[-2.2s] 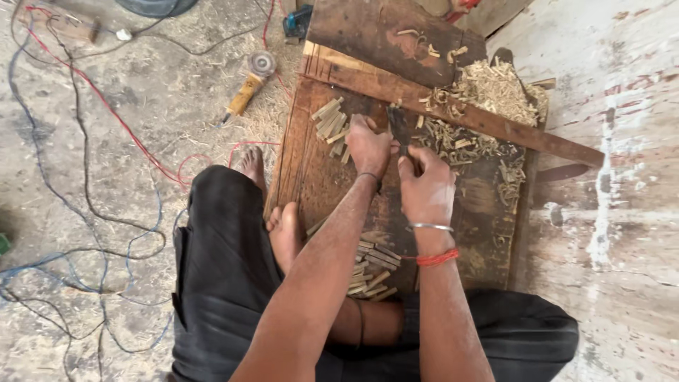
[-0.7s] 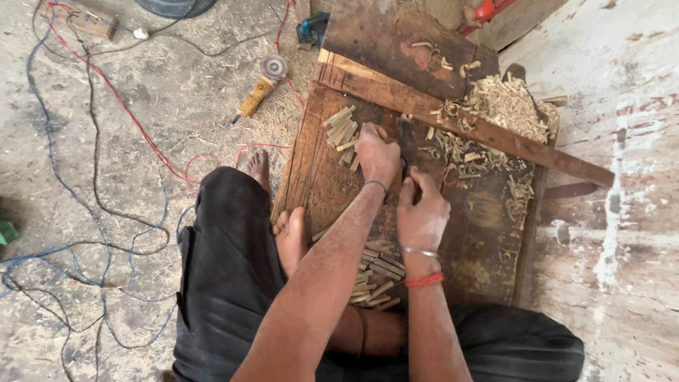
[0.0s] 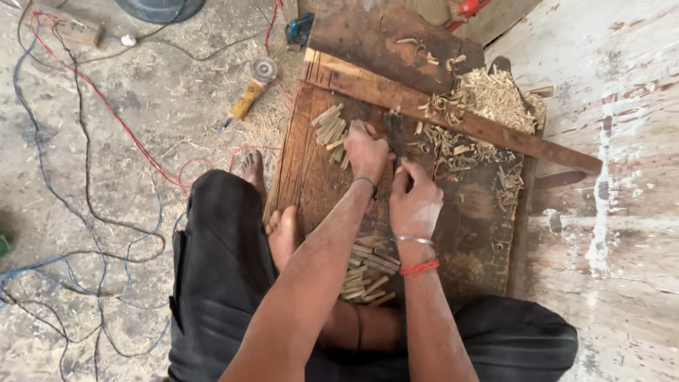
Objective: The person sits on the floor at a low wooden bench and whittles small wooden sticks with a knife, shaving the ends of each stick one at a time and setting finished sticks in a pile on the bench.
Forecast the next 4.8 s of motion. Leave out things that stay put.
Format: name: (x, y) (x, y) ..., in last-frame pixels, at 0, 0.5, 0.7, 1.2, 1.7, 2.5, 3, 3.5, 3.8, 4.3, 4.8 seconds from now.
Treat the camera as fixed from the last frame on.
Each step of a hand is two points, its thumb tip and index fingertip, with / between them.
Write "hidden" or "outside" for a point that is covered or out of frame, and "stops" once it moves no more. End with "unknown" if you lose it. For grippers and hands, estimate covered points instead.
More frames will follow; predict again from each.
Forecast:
dark-bladed knife: (399, 143) (398, 166) (398, 141) (400, 150) (395, 144) (397, 157) (399, 164) (400, 173) (400, 174) (401, 163) (401, 163)
right hand: (405, 168)/(406, 160) (404, 193)/(407, 183) (400, 164)/(401, 156) (403, 173)/(406, 164) (399, 166)/(402, 158) (402, 180)/(406, 171) (403, 189)/(408, 180) (406, 197)/(409, 187) (402, 200)/(405, 190) (407, 192)/(410, 185) (404, 191)/(407, 183)

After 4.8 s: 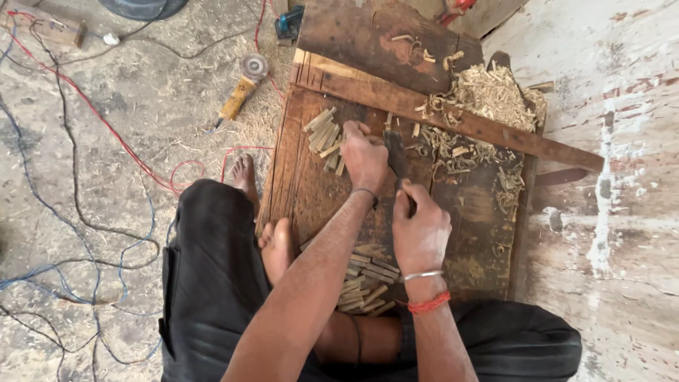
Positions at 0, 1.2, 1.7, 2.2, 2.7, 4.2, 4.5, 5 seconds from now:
dark-bladed knife: (398, 166) (397, 154) (399, 153) (401, 160) (398, 157) (398, 159) (400, 154) (400, 149)
right hand: (401, 195)/(404, 185) (400, 179)/(403, 169) (405, 180)/(408, 170) (406, 183)/(407, 174) (403, 183)/(405, 176) (400, 175)/(402, 167) (403, 172)/(404, 163) (403, 166)/(403, 162)

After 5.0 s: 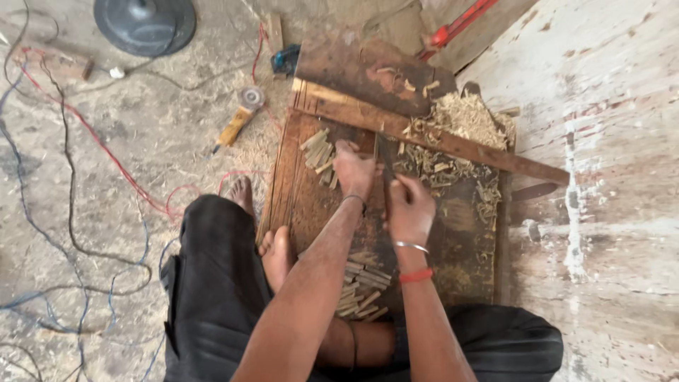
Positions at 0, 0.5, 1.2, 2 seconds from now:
right hand: (392, 183)/(392, 179) (390, 201)/(395, 192) (390, 192)/(394, 186) (385, 178)/(393, 172)

